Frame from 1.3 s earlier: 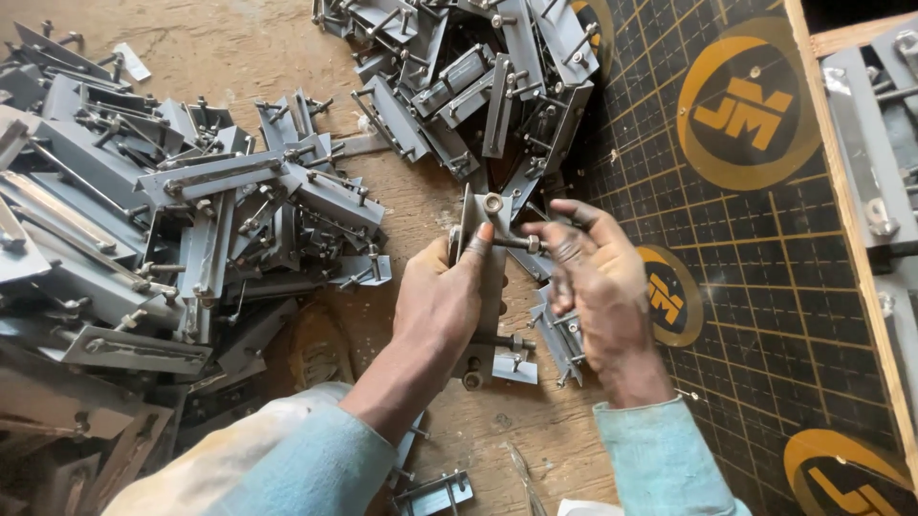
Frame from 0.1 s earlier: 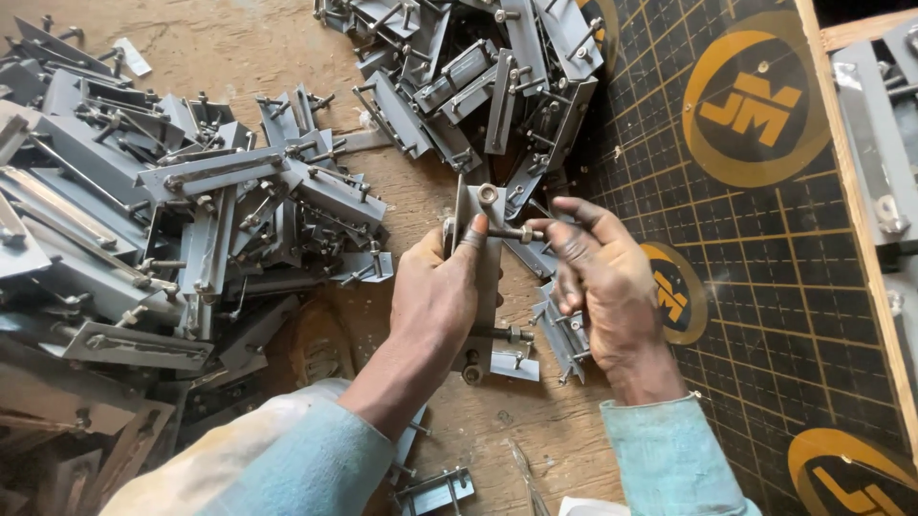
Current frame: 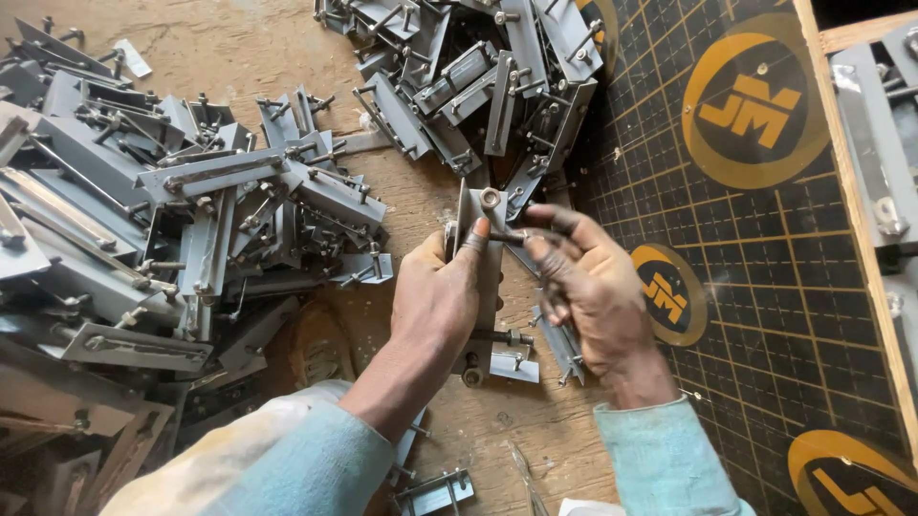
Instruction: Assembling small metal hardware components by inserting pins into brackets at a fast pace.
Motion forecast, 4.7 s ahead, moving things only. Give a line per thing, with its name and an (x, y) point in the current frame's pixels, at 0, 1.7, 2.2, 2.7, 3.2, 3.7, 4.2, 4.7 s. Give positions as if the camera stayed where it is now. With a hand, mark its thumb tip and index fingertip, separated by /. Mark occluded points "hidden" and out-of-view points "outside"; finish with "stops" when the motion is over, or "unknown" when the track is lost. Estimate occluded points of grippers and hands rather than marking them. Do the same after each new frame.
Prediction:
left hand: (488, 219)/(494, 264) (487, 216)/(494, 264) (486, 215)/(492, 262) (486, 214)/(493, 259) (493, 217)/(499, 262) (484, 216)/(492, 260) (481, 234)/(483, 270) (539, 267)/(470, 236)

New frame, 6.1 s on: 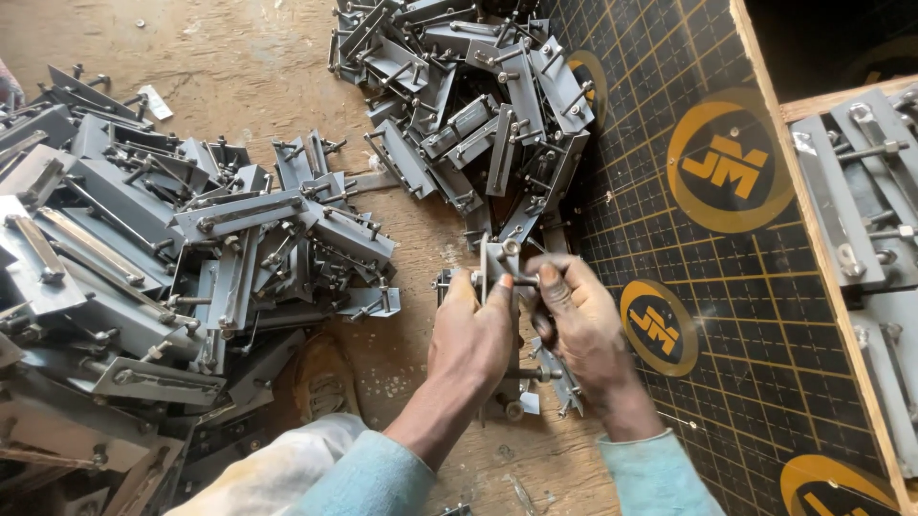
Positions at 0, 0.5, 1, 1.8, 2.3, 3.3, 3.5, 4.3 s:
left hand: (504, 278)/(481, 275) (497, 277)/(489, 280) (503, 284)/(496, 284) (505, 292)/(501, 293) (497, 282)/(495, 293) (505, 284)/(501, 296) (514, 292)/(504, 298) (526, 290)/(521, 306)
right hand: (545, 266)/(525, 288) (537, 273)/(523, 280) (543, 267)/(523, 297) (538, 269)/(525, 294) (551, 264)/(528, 286) (547, 271)/(545, 248) (532, 277)/(525, 243) (529, 271)/(536, 255)

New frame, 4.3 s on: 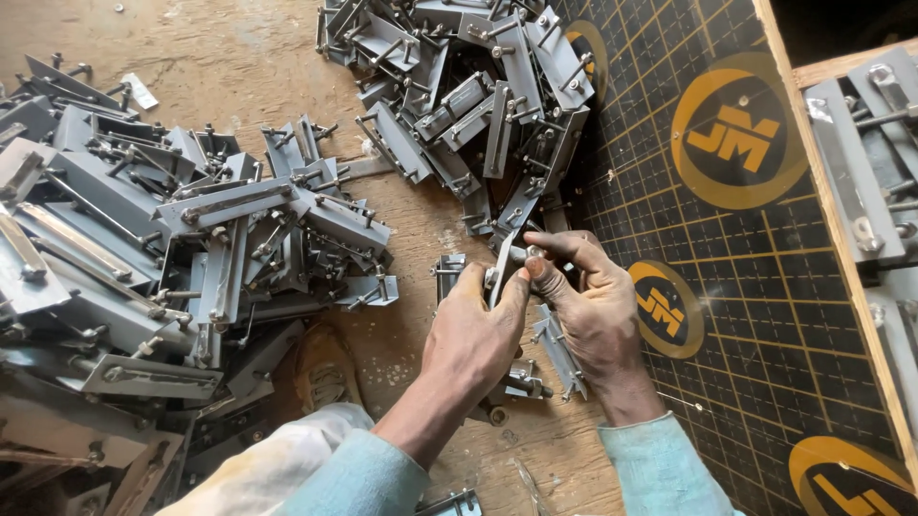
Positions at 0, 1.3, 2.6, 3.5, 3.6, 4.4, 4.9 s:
grey metal angle bracket with bolts and nuts: (509, 312) (526, 347) stops
left hand: (522, 276)/(518, 292) (548, 270)/(531, 306) (539, 260)/(518, 295) (527, 264)/(515, 303) (530, 263)/(513, 300) (524, 271)/(517, 321) (526, 268)/(521, 318)
right hand: (525, 255)/(533, 238) (627, 231)/(580, 276) (605, 227)/(555, 268) (587, 228)/(536, 255) (589, 230)/(544, 275) (579, 231)/(539, 281) (589, 229)/(569, 291)

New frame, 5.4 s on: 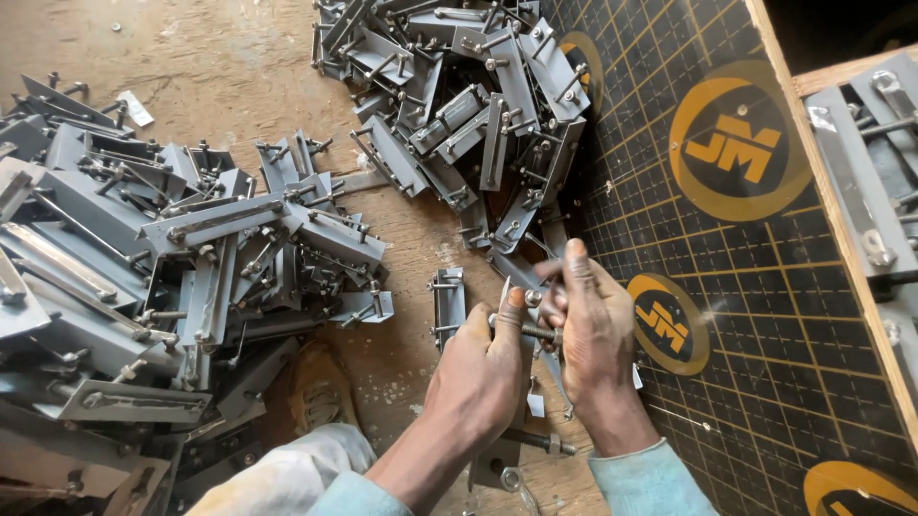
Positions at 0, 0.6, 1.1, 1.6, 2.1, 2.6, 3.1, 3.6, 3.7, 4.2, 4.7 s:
grey metal angle bracket with bolts and nuts: (516, 376) (515, 378) (520, 379) (514, 373) (512, 370) (508, 361) (525, 368) (518, 369) (525, 371) (514, 366) (479, 327)
left hand: (515, 287)/(515, 338) (513, 291)/(509, 333) (526, 293)/(505, 311) (513, 285)/(494, 306) (509, 280)/(513, 322) (500, 275)/(501, 316) (514, 287)/(514, 317) (514, 287)/(501, 308) (523, 289)/(497, 298) (500, 276)/(519, 321) (449, 256)/(461, 279)
right hand: (573, 249)/(544, 289) (565, 250)/(538, 302) (565, 248)/(540, 295) (567, 245)/(530, 266) (556, 246)/(516, 278) (543, 237)/(507, 274) (583, 231)/(566, 299) (568, 245)/(529, 291) (583, 244)/(538, 296) (592, 245)/(556, 304) (572, 246)/(551, 265)

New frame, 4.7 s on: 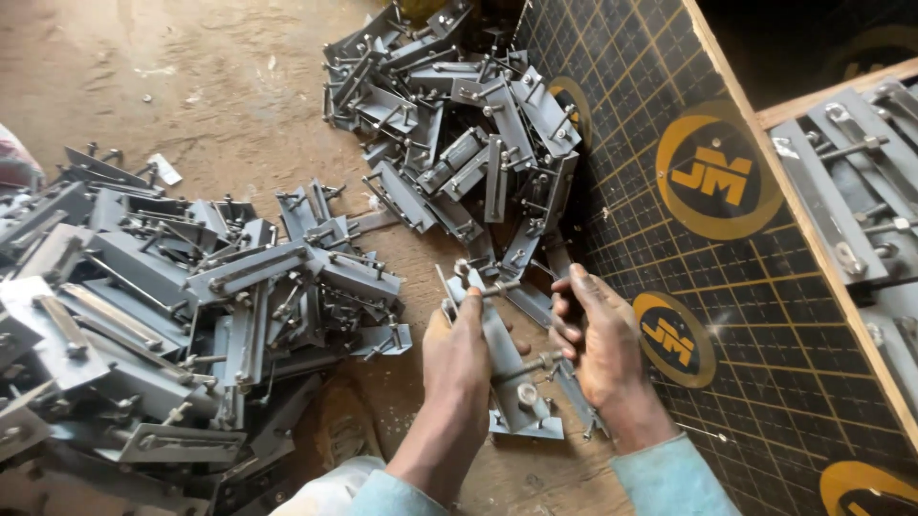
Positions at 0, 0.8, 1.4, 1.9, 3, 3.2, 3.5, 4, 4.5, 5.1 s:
grey metal angle bracket with bolts and nuts: (498, 351) (456, 325) (461, 330) (461, 324) (443, 355) (436, 357) (430, 357) (428, 359) (430, 357) (435, 358)
left hand: (468, 290)/(479, 309) (413, 285)/(426, 290) (437, 303)/(432, 300) (441, 309)/(425, 303) (429, 348)/(444, 345) (430, 354)/(438, 340) (429, 357)/(433, 336) (418, 343)/(422, 340) (408, 336)/(416, 338) (417, 342)/(420, 338)
right hand: (576, 273)/(558, 291) (492, 352)/(485, 335) (497, 341)/(481, 322) (491, 346)/(474, 334) (452, 366)/(433, 354) (449, 369)/(433, 359) (447, 367)/(432, 360) (445, 368)/(429, 363) stops

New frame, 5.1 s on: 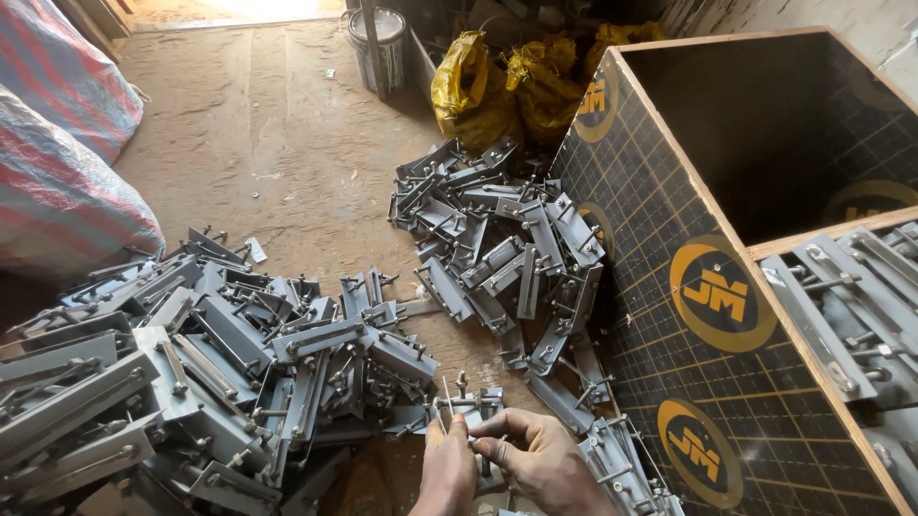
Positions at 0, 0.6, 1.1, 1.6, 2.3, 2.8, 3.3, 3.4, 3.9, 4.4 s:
left hand: (452, 415)/(453, 414) (450, 415)/(450, 408) (455, 417)/(444, 409) stops

